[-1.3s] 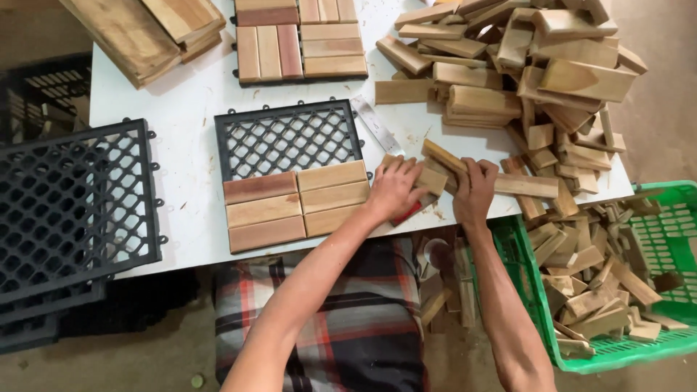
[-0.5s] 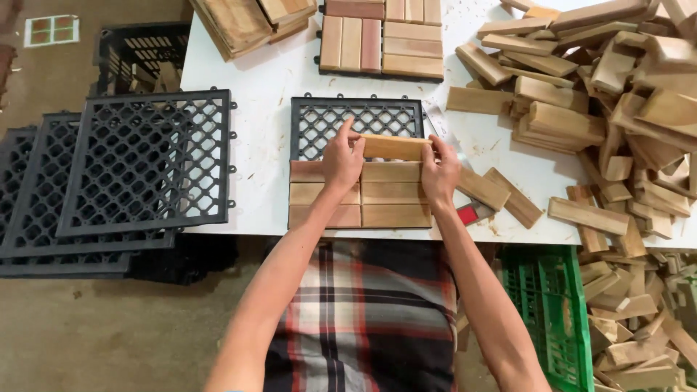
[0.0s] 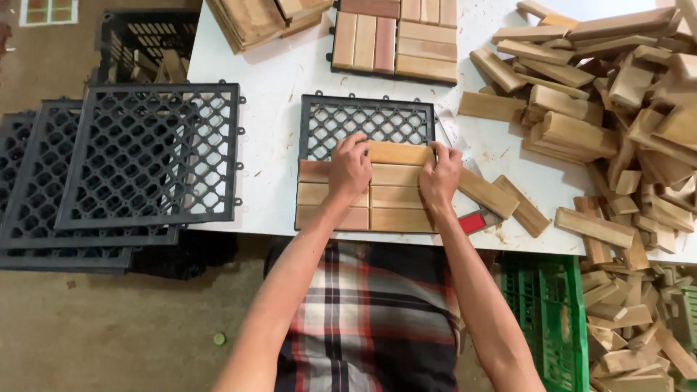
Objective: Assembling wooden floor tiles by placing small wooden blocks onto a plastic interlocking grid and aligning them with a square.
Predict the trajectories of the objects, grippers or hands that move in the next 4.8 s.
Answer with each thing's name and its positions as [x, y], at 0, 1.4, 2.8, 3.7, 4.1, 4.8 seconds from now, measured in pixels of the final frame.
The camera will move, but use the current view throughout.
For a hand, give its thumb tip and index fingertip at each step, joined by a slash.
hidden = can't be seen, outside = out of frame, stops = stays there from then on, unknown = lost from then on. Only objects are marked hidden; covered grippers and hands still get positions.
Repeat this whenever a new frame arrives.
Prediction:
tan wooden block: [487, 194] [396, 179] [332, 155] stops
brown wooden block: [523, 206] [523, 206] [523, 206] [523, 206] [520, 209] [399, 228]
left hand: [361, 156]/[371, 149] [384, 167]/[380, 159] [302, 154]/[304, 144] [299, 154]/[308, 145] [311, 154]/[316, 145] [372, 207]/[387, 220]
right hand: [430, 158]/[431, 146] [390, 198]/[409, 169] [309, 186]/[328, 156] [464, 187]/[487, 168] [508, 220]/[535, 212] [419, 231]/[413, 224]

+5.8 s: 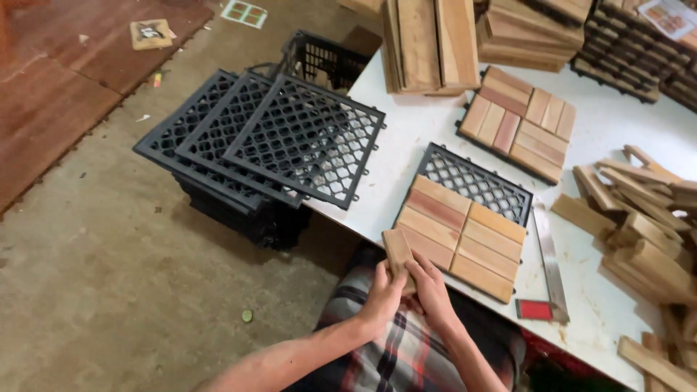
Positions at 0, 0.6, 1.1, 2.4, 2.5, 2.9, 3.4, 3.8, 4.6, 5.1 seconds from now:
brown wooden block: [399, 259] [400, 212] hidden hidden hidden hidden hidden hidden hidden hidden
pale wooden block: [657, 365] [657, 365] [662, 362] [440, 250] [424, 251] [338, 80] stops
orange-brown wooden block: [653, 368] [653, 368] [653, 368] [653, 368] [653, 368] [653, 368] [653, 368] [648, 361] [546, 311] [510, 270]
left hand: [405, 264]/[399, 257] [406, 199]/[399, 189] [499, 307]/[513, 285] [464, 258]/[450, 244] [459, 258]/[435, 250] [404, 157]/[381, 146] [472, 265]/[472, 249] [552, 345]/[565, 322] [554, 272]/[546, 289] [497, 242]/[494, 239]
right hand: [407, 259]/[396, 250] [398, 204]/[394, 191] [601, 324]/[618, 309] [473, 255]/[460, 248] [455, 245]/[445, 242] [401, 167]/[418, 135] [504, 267]/[500, 268] [628, 354]/[669, 364] [567, 319]/[548, 317] [534, 285]/[528, 281]

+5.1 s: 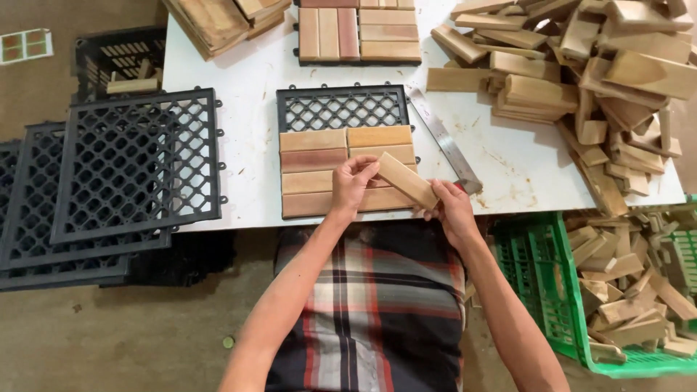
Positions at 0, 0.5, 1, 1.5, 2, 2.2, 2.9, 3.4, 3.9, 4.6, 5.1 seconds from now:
orange-brown wooden block: [406, 181] [377, 117] [375, 116] [379, 119] [387, 122] stops
pale wooden block with pointed grain: hidden hidden hidden hidden hidden hidden [567, 185] [526, 187] [409, 169] [405, 164] [383, 100]
left hand: [379, 163]/[378, 161] [347, 131]/[349, 115] [340, 133]/[348, 124] [340, 142]/[351, 135] [346, 144]/[354, 134] [347, 145]/[353, 134] [349, 147]/[352, 136] [359, 144]/[362, 134] [405, 165]/[406, 164] [385, 164]/[382, 147] [362, 112]/[350, 92]
right hand: [431, 183]/[427, 181] [391, 123]/[412, 101] [400, 129]/[402, 115] [397, 133]/[409, 121] [552, 102]/[562, 123] [567, 91]/[567, 110] [535, 167]/[530, 164] [513, 201]/[508, 194] [438, 199]/[437, 174] [432, 177]/[444, 159] [406, 109]/[416, 99]

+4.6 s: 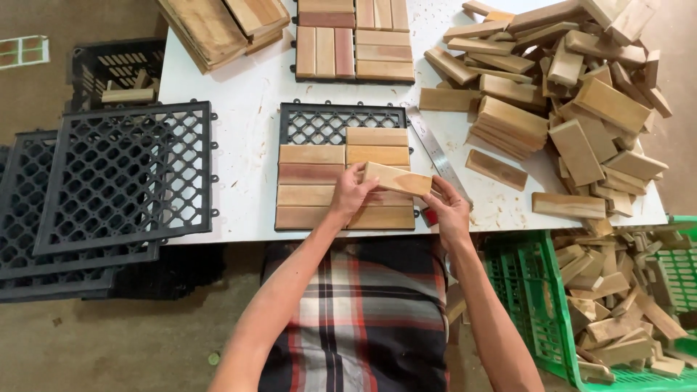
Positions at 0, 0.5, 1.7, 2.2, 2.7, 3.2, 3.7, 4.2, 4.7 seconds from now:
pale wooden block with pointed grain: [397, 180] [378, 115] [381, 119] stops
streaked light wooden block: [568, 205] [568, 205] [568, 205] [568, 205] [568, 205] [525, 198] [451, 216] [399, 245] [355, 258]
left hand: [378, 180]/[375, 163] [356, 128]/[345, 107] [344, 139]/[353, 135] [353, 142]/[358, 131] [358, 147]/[363, 145] [372, 156]/[376, 153] [441, 211]/[445, 204] [397, 228]/[397, 223] [328, 236]/[354, 233]
right hand: [424, 194]/[436, 177] [400, 126]/[410, 116] [381, 136]/[400, 121] [383, 181]/[404, 157] [522, 184]/[559, 177] [537, 206]/[568, 210] [491, 217]/[483, 208] [400, 223]/[411, 191] [341, 282]/[348, 238]

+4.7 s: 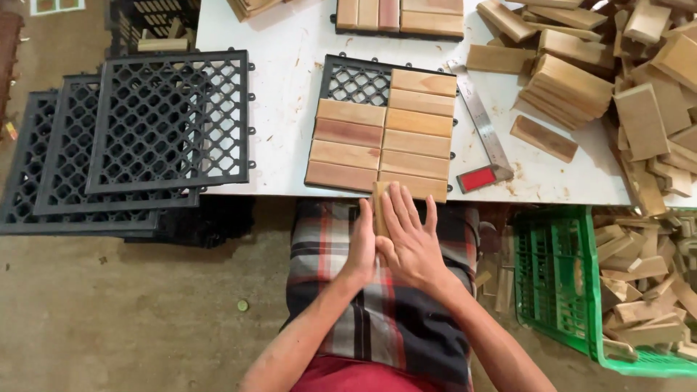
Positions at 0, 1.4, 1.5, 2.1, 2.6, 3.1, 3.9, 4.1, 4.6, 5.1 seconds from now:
streaked light wooden block: [387, 216] [387, 169] [386, 165] [357, 88] [353, 91] [342, 105] stops
reddish-brown wooden block: [543, 138] [543, 138] [543, 138] [543, 138] [543, 138] [543, 138] [531, 139] [515, 150] [466, 162] [389, 138]
left hand: [362, 192]/[385, 191] [347, 168]/[355, 163] [346, 162]/[355, 156] [330, 90]/[324, 78] [321, 100]/[324, 89] [312, 116]/[312, 106] [494, 167]/[495, 144] [506, 145]/[488, 120] [432, 148]/[444, 147] [353, 128]/[359, 123]
right hand: [373, 238]/[381, 195] [419, 187]/[434, 158] [416, 182]/[430, 155] [378, 101]/[391, 78] [377, 102]/[383, 84] [438, 135]/[440, 124] [537, 156]/[565, 144] [522, 166]/[537, 154] [423, 179]/[429, 146] [407, 140]/[429, 110]

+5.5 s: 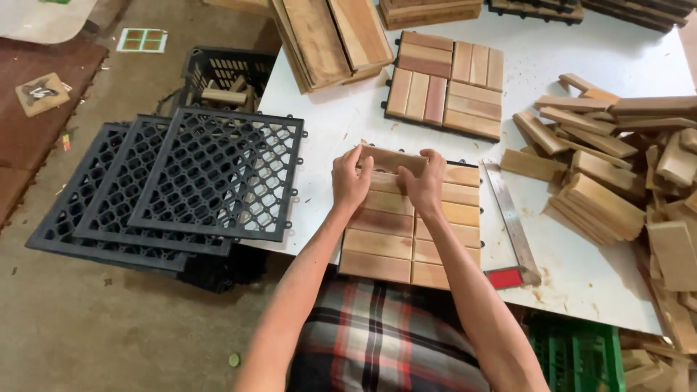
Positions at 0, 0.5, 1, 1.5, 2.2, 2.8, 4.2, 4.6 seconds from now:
left hand: [368, 161]/[362, 147] [351, 164]/[357, 164] [365, 171]/[362, 153] [385, 196]/[381, 177] [402, 252]/[393, 227] [402, 252]/[392, 227] [397, 242]/[387, 212] [395, 234]/[386, 210]
right hand: [398, 174]/[422, 151] [394, 168]/[397, 153] [368, 201]/[377, 176] [447, 239]/[466, 216] [421, 238]/[436, 215] [430, 195]/[443, 177] [389, 200]/[394, 178] [427, 246]/[434, 220]

